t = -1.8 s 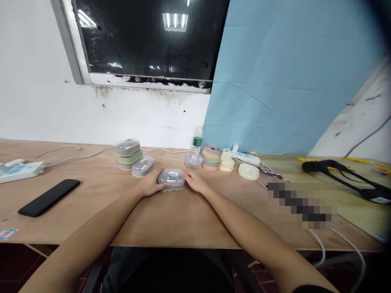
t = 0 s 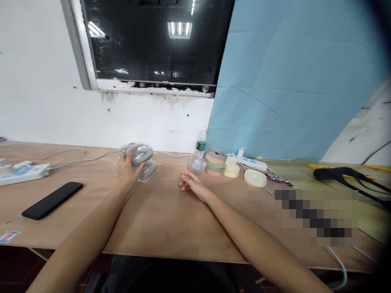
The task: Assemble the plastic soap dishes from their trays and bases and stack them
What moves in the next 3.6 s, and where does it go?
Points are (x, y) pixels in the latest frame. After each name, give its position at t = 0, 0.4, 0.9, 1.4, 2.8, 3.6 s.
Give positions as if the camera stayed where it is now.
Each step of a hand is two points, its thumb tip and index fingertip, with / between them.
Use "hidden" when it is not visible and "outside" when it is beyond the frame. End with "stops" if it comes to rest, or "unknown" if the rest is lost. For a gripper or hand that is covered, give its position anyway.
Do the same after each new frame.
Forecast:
grey soap dish with cream base: (142, 155) (149, 163) stops
clear plastic soap dish lid: (142, 151) (149, 160) stops
cream oval soap dish base: (255, 178) (255, 178) (255, 178) hidden (236, 148) (176, 193)
left hand: (146, 163)/(136, 150) (151, 169)/(142, 157) (153, 170)/(143, 158) (165, 182)/(166, 177) (168, 189)/(168, 178) (171, 197)/(172, 185)
right hand: (182, 175)/(181, 175) (181, 177)/(181, 178) (188, 172)/(187, 175) (245, 170)/(248, 169) (252, 161)/(247, 156) (211, 166)/(211, 161)

